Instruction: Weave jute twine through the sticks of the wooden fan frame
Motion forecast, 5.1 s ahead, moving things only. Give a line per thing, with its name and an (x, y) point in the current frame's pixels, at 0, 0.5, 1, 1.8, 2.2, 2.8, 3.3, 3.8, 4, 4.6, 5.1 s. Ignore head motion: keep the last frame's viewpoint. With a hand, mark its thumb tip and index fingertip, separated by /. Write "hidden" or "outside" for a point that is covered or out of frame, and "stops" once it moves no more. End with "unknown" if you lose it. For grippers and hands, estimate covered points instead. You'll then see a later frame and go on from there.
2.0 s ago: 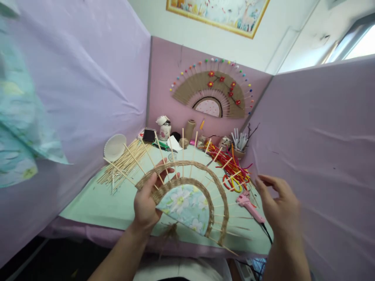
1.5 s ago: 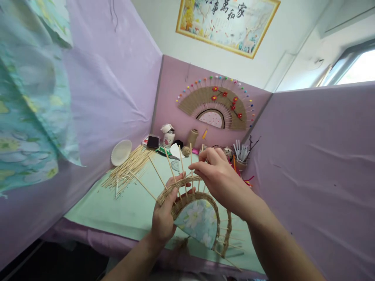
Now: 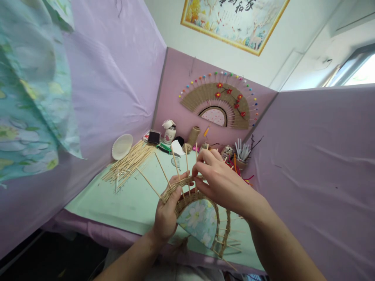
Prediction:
wooden stick fan frame with floral center: (197, 204) (198, 204) (198, 205) (199, 206) (199, 207) (197, 204) (191, 199) (191, 200) (192, 199) (196, 202) (197, 204)
left hand: (180, 183)/(186, 173) (180, 184)/(186, 174) (180, 185)/(186, 174) (182, 186)/(188, 175) (181, 187)/(188, 176) (177, 185)/(183, 173) (175, 190)/(183, 174) (175, 189)/(182, 175) (173, 187)/(181, 171) (171, 186)/(179, 174) (171, 187)/(177, 175)
right hand: (197, 175)/(197, 179) (198, 174)/(198, 178) (199, 173)/(201, 177) (203, 174)/(203, 179) (203, 177)/(203, 180) (210, 193)/(207, 177) (194, 201)/(197, 176) (193, 202)/(198, 174) (194, 202)/(201, 174) (195, 208)/(209, 180) (194, 204)/(211, 178)

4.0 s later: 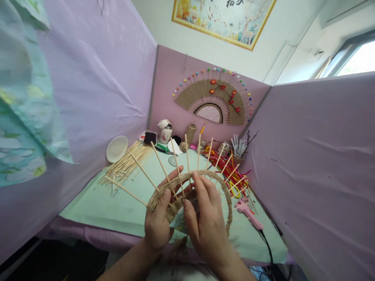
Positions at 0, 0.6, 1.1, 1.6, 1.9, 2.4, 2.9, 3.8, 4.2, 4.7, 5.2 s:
wooden stick fan frame with floral center: (186, 198) (190, 201) (191, 203) (191, 203) (191, 203) (190, 202) (182, 179) (201, 175) (206, 174) (199, 180) (175, 173)
left hand: (167, 187)/(175, 171) (166, 186)/(173, 173) (165, 187)/(171, 174) (165, 188)/(171, 175) (166, 188)/(173, 174) (167, 188)/(173, 174) (147, 175)/(151, 159) (213, 216)/(221, 199) (188, 181)/(189, 185) (190, 185)/(189, 184) (163, 174)/(164, 171)
right hand: (189, 201)/(195, 172) (190, 207)/(202, 178) (189, 203)/(204, 175) (187, 206)/(200, 178) (188, 203)/(197, 176) (187, 202)/(195, 176) (189, 210)/(202, 181) unknown

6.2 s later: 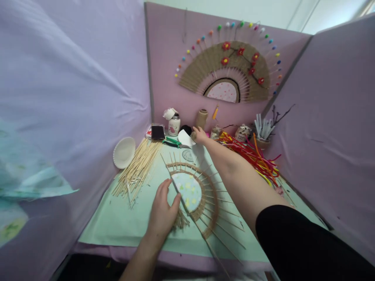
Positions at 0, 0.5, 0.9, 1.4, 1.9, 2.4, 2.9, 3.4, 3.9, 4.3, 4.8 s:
wooden stick fan frame with floral center: (196, 185) (195, 184) (202, 192) stops
ball of jute twine: (195, 135) (207, 134) (215, 157) (213, 170) (218, 173) (216, 173) (204, 165) (198, 158) (206, 141) (247, 162) (247, 162)
coiled length of jute twine: hidden hidden hidden hidden hidden hidden (215, 167) (219, 165) (224, 161) (222, 163) (220, 158)
left hand: (177, 194)/(172, 180) (173, 191)/(171, 179) (217, 171)/(202, 140) (209, 174)/(210, 155) (211, 170)/(211, 162) (207, 166)/(205, 163) (197, 157)/(199, 156) (188, 151)/(192, 153) (196, 135)/(198, 137) (220, 153)/(220, 161) (219, 156)/(216, 157)
right hand: (194, 140)/(193, 128) (207, 137)/(211, 131) (221, 157)/(212, 159) (215, 175)/(213, 160) (220, 172)/(222, 171) (220, 169)/(220, 169) (224, 164)/(224, 166) (229, 160)/(228, 162) (234, 157)/(233, 160) (232, 158)/(230, 161) (217, 168)/(220, 163)

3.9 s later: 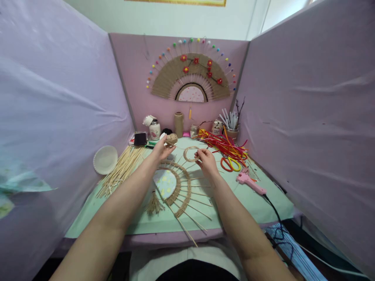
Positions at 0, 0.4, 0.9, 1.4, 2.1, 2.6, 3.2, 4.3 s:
ball of jute twine: (172, 139) (199, 150) stops
coiled length of jute twine: (190, 154) (189, 155) (186, 152) (187, 149) (188, 148) (196, 149) (190, 148) (189, 155)
left hand: (167, 136)/(170, 138) (186, 147)/(187, 154) (184, 150)/(183, 151) (182, 148)/(181, 148) (184, 143)/(182, 144) (196, 146)/(193, 147) (190, 146)/(190, 146) (180, 143)/(177, 139)
right hand: (197, 149)/(198, 152) (195, 150)/(197, 153) (184, 160)/(186, 156) (200, 147)/(200, 149) (212, 143)/(212, 146) (203, 147)/(202, 148) (204, 146)/(204, 148) (217, 143)/(217, 145)

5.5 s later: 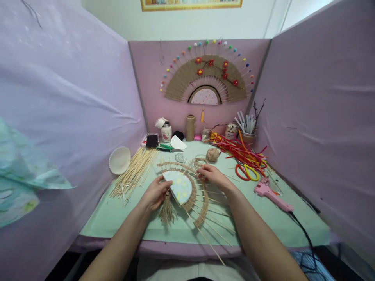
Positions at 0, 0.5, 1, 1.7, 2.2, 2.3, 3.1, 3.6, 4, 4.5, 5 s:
wooden stick fan frame with floral center: (186, 182) (161, 166) (170, 143) (187, 150) (202, 139) (203, 138) (184, 146) (177, 144) stops
coiled length of jute twine: (199, 163) (198, 166) (199, 165) hidden hidden hidden hidden (192, 172) (195, 210) stops
pink hot glue gun: (270, 195) (270, 195) (270, 195) (270, 195) (270, 195) (270, 195) (270, 195) (270, 195) (270, 195) (268, 190) (277, 182)
left hand: (174, 181)/(171, 176) (147, 162)/(147, 155) (176, 154)/(180, 149) (196, 165)/(198, 156) (197, 169)/(196, 162) (196, 169)/(194, 156) (188, 158)/(185, 152) (181, 156)/(177, 151) (181, 155)/(175, 150) (179, 155)/(172, 150) (182, 157)/(175, 150)
right hand: (197, 170)/(200, 173) (220, 152)/(223, 155) (215, 155)/(218, 156) unknown

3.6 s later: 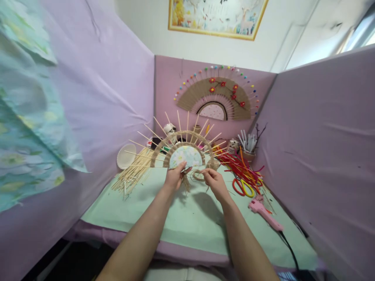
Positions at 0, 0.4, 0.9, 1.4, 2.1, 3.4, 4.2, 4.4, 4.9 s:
wooden stick fan frame with floral center: (186, 150) (185, 148) (183, 148) (185, 150) (201, 166) (200, 170) stops
coiled length of jute twine: (199, 176) (196, 210) stops
pink hot glue gun: (262, 212) (262, 212) (263, 208) (271, 201) (233, 185) (220, 178) stops
left hand: (187, 161)/(183, 156) (187, 160)/(182, 155) (185, 160)/(179, 154) (188, 162)/(182, 155) (207, 180)/(205, 172) (210, 181)/(207, 172) unknown
right hand: (203, 171)/(200, 174) (204, 215)/(199, 189) (261, 211)/(269, 206) (269, 208)/(268, 202) (230, 194)/(216, 189) (219, 185)/(209, 198) stops

